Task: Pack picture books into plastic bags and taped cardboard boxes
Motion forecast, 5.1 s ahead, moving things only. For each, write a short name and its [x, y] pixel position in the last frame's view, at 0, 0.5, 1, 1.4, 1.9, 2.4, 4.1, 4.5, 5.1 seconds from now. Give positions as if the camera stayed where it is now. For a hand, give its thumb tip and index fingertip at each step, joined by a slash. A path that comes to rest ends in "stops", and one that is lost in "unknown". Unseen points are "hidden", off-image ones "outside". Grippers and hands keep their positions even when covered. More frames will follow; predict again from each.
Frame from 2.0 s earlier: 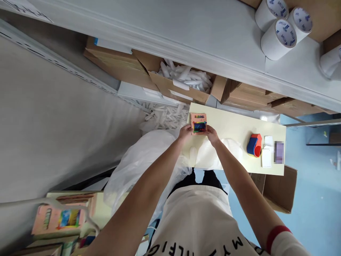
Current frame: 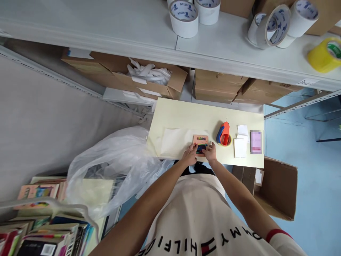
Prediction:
small pink picture book: [200, 145] [204, 146] [197, 145] [189, 141] [191, 140] [197, 143] [178, 133] [167, 114] [167, 114]
small translucent plastic bag: [178, 142] [178, 142] [178, 142] [184, 139] [185, 139] [191, 141] [178, 134] [167, 114] [167, 114]
left hand: [195, 159]/[198, 144] [205, 154]/[206, 145] [198, 147]/[202, 147] [183, 138]/[184, 146] [187, 144]/[187, 143] [191, 143]/[193, 143] [173, 143]/[174, 139] [157, 121]/[160, 120] unknown
right hand: [202, 150]/[208, 143] [208, 149]/[210, 148] [198, 151]/[198, 145] [187, 149]/[185, 142] [188, 151]/[189, 143] [202, 147]/[202, 141] [184, 146]/[184, 140] unknown

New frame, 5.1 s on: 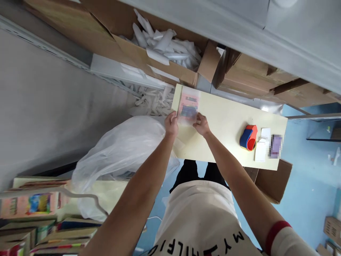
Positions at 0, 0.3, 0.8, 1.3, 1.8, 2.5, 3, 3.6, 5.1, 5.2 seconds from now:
right hand: [195, 124]/[196, 114] [209, 145]/[211, 136] [225, 163]/[223, 156] [218, 186]/[215, 180] outside/[176, 240] outside outside outside outside outside

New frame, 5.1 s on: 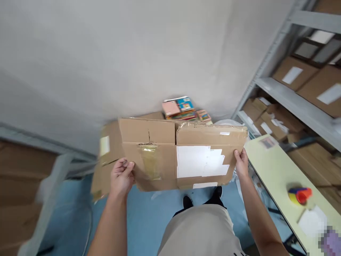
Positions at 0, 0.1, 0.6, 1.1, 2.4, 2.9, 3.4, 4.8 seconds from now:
brown cardboard box with white labels: [181, 155] [198, 148] [271, 149] [291, 144] [296, 148] [284, 148] [287, 154] [284, 155]
left hand: [134, 163]/[126, 162] [162, 150]/[155, 148] [252, 134]/[245, 130] [278, 120]/[267, 122] [285, 129]/[279, 128] [272, 141]/[266, 129] [277, 139]/[274, 130] [269, 147]/[266, 136]
right hand: [235, 150]/[234, 146] [255, 156]/[252, 154] outside/[332, 189] outside [335, 163]/[327, 163] [311, 158]/[312, 156] [313, 172]/[313, 171] [306, 168]/[301, 166]

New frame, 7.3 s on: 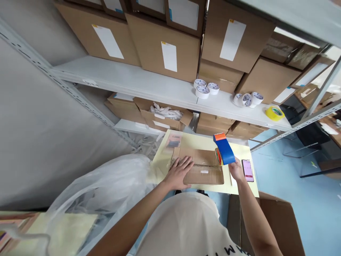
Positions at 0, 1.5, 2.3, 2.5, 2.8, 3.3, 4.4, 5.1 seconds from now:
brown cardboard box with white labels: [198, 166] [198, 170] [198, 170] [200, 170] [201, 169] [205, 166] [188, 162] [189, 162]
blue and orange tape dispenser: [224, 149] [211, 165] [214, 169] [215, 169] [217, 169] [238, 173] [233, 161] [225, 158]
left hand: [190, 186]/[195, 163] [203, 158]/[199, 163] [176, 161]/[173, 154] [183, 167]/[180, 154] [185, 185]/[190, 152] [184, 183]/[188, 151] [211, 179]/[208, 157] [215, 172]/[209, 154]
right hand: [228, 159]/[226, 160] [216, 158]/[219, 164] [217, 162]/[225, 171] [218, 162]/[226, 171] [219, 167]/[226, 172] [239, 171]/[247, 176] [230, 160]/[236, 163] [227, 163]/[226, 162]

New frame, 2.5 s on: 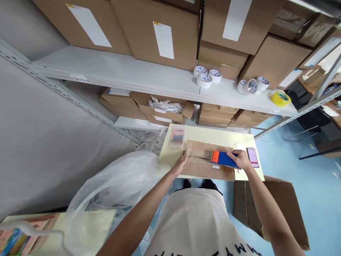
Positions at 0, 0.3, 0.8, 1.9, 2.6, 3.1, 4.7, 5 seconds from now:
brown cardboard box with white labels: [209, 161] [210, 159] [214, 156] [197, 154] [198, 154] [202, 151] [203, 156] [202, 157]
blue and orange tape dispenser: [224, 159] [225, 158] [245, 160] [239, 150] [229, 147] [229, 157] [232, 159] [232, 159]
left hand: [191, 158]/[186, 146] [195, 176]/[196, 144] [194, 173]/[194, 143] [219, 168]/[214, 147] [223, 161]/[215, 144] [211, 160]/[214, 155] [170, 155]/[174, 150] [177, 165]/[179, 157]
right hand: [226, 152]/[234, 160] [228, 156]/[234, 161] [247, 158]/[254, 162] [236, 148]/[243, 151] [233, 152]/[232, 151] [231, 169]/[225, 159] [227, 159]/[224, 153] [223, 167]/[221, 158]

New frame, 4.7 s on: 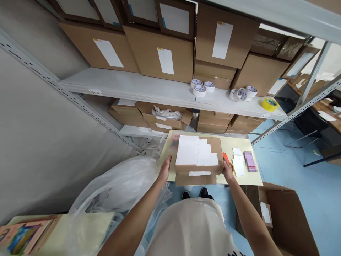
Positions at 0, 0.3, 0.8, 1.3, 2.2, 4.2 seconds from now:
brown cardboard box with white labels: [198, 158] [198, 159] [201, 155] [201, 161] [204, 157] [203, 151]
left hand: [168, 158]/[172, 154] [175, 168]/[177, 160] [178, 147]/[180, 147] [185, 173]/[177, 146] [192, 158]/[185, 139] [175, 148]/[173, 145]
right hand: [223, 161]/[221, 156] [219, 169]/[217, 161] [227, 153]/[225, 149] [220, 155]/[221, 144] [218, 139]/[219, 138] [181, 171]/[178, 160]

